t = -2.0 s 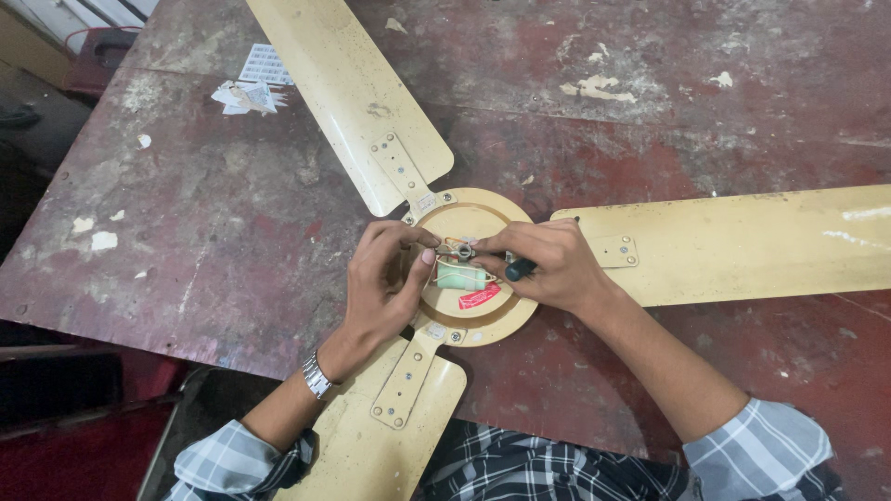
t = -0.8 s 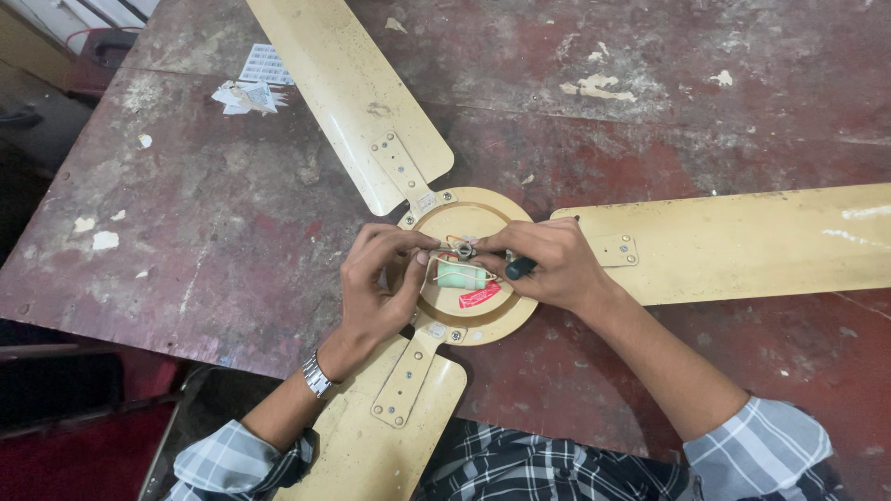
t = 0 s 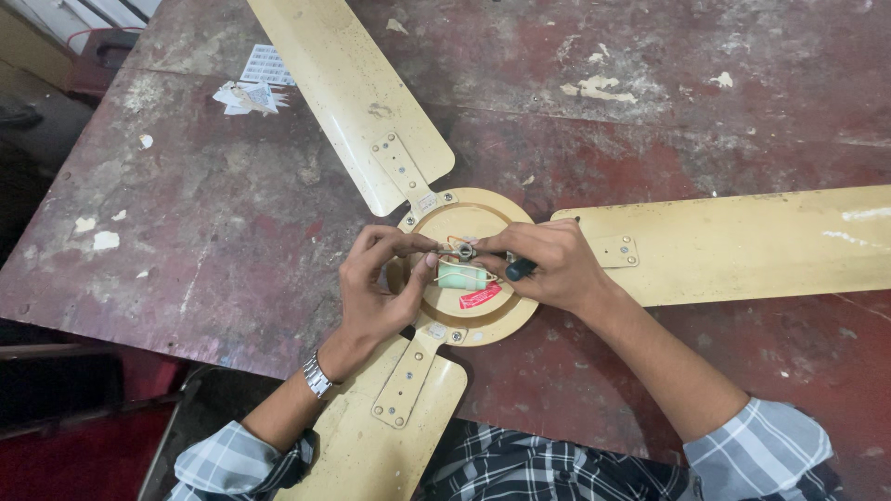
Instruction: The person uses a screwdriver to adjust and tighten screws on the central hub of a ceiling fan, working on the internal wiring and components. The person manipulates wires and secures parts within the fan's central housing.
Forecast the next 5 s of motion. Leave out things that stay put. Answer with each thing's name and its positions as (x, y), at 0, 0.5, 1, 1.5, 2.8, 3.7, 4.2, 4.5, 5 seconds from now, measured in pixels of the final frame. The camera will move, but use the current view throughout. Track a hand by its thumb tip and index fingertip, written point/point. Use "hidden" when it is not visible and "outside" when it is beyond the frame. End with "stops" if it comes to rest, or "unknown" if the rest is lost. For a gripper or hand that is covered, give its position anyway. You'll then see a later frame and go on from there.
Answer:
left hand: (431, 259)/(429, 243) (435, 263)/(430, 245) (432, 266)/(432, 247) (424, 266)/(427, 244) (418, 268)/(429, 253) (419, 292)/(436, 285) (420, 279)/(431, 266) (421, 289)/(439, 283) (423, 276)/(429, 245)

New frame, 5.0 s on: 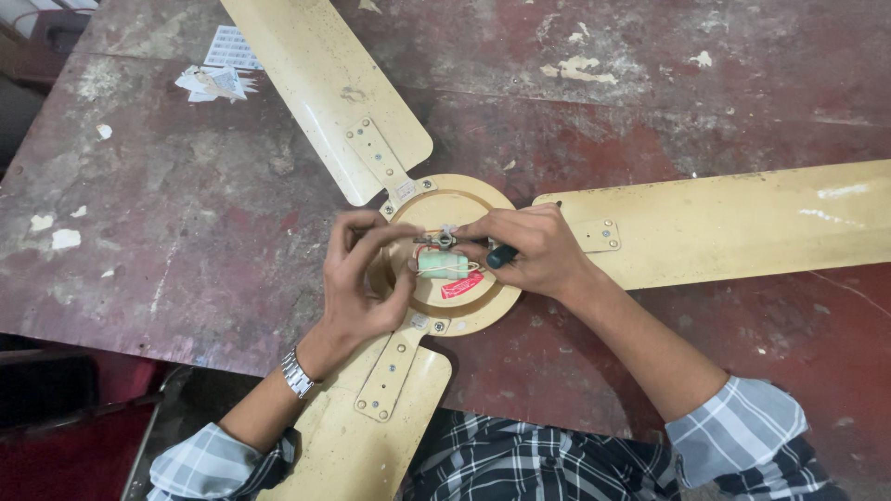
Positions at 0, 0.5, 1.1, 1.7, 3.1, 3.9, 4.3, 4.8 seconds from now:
left hand: (405, 267)/(409, 236) (409, 268)/(423, 238) (410, 264)/(426, 232) (412, 261)/(425, 236) (410, 261)/(425, 236) (408, 275)/(426, 260) (411, 261)/(422, 238) (406, 262)/(416, 235)

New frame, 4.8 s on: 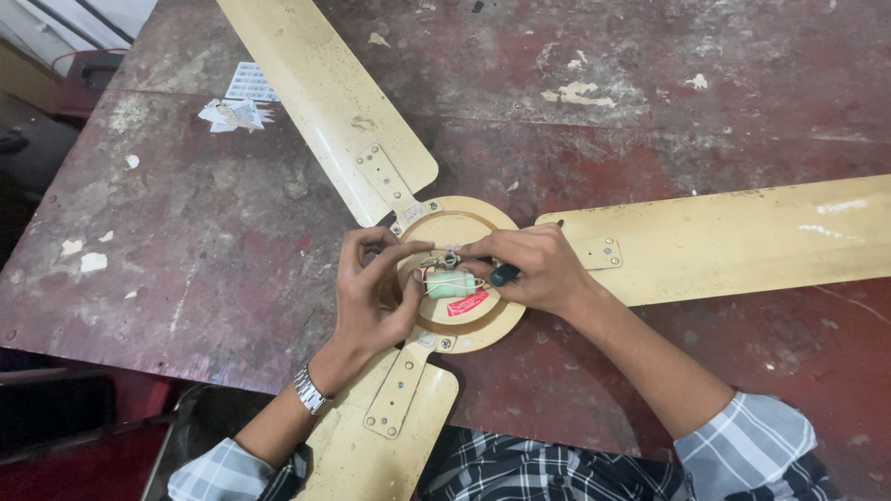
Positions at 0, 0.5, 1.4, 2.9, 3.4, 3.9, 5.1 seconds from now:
left hand: (411, 279)/(421, 253) (413, 278)/(425, 253) (413, 279)/(431, 255) (414, 267)/(425, 248) (431, 272)/(430, 251) (431, 272)/(429, 253) (428, 284)/(426, 254)

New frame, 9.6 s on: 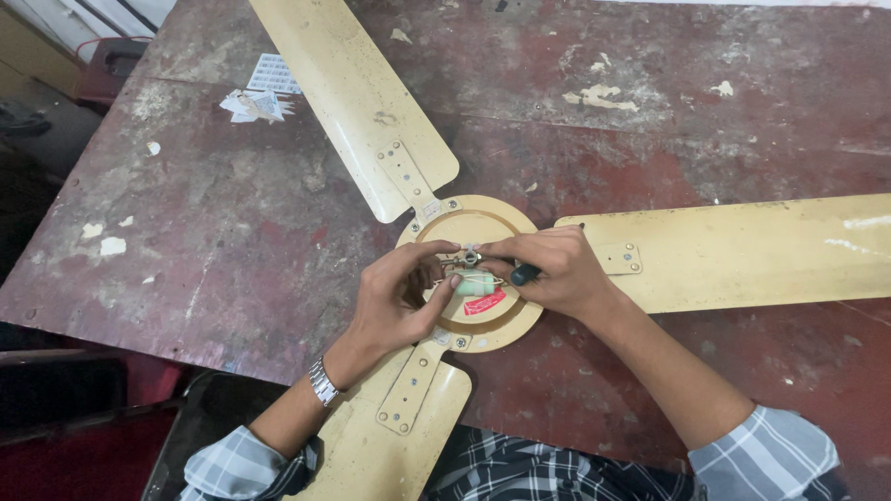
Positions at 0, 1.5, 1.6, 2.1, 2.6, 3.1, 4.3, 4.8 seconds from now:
left hand: (454, 279)/(453, 250) (453, 286)/(452, 270) (454, 286)/(453, 271) (452, 282)/(448, 260) (452, 280)/(450, 260) (452, 283)/(450, 257) (453, 276)/(446, 254) (452, 278)/(451, 259)

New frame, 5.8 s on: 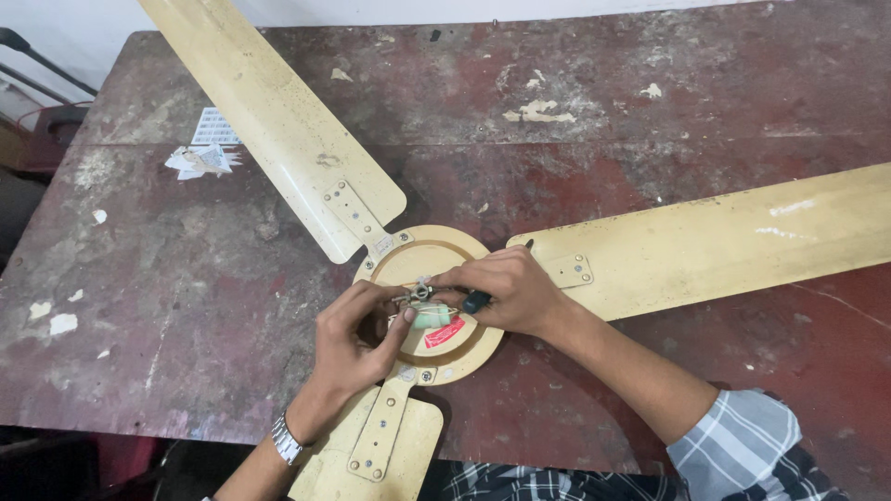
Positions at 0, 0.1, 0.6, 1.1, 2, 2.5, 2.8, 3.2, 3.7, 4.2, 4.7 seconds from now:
dark green-handled screwdriver: (482, 296) (482, 297) (484, 296) (481, 299) (490, 302) (639, 314) (639, 314) (639, 314) (583, 319) (547, 291) (534, 281)
left hand: (408, 313)/(403, 292) (408, 314)/(404, 290) (409, 315)/(405, 288) (406, 301)/(405, 284) (406, 315)/(403, 277) (431, 491)/(401, 366) outside/(404, 363) (407, 500)/(405, 360) (407, 491)/(403, 360) (413, 489)/(407, 361) (425, 486)/(400, 360)
right hand: (438, 305)/(433, 283) (440, 305)/(435, 282) (441, 303)/(436, 282) (441, 300)/(436, 282) (455, 299)/(441, 279) (544, 362)/(539, 259) (597, 346)/(550, 262) (585, 352)/(543, 273) (529, 341)/(517, 320) (531, 267)/(570, 296) (523, 264)/(565, 278)

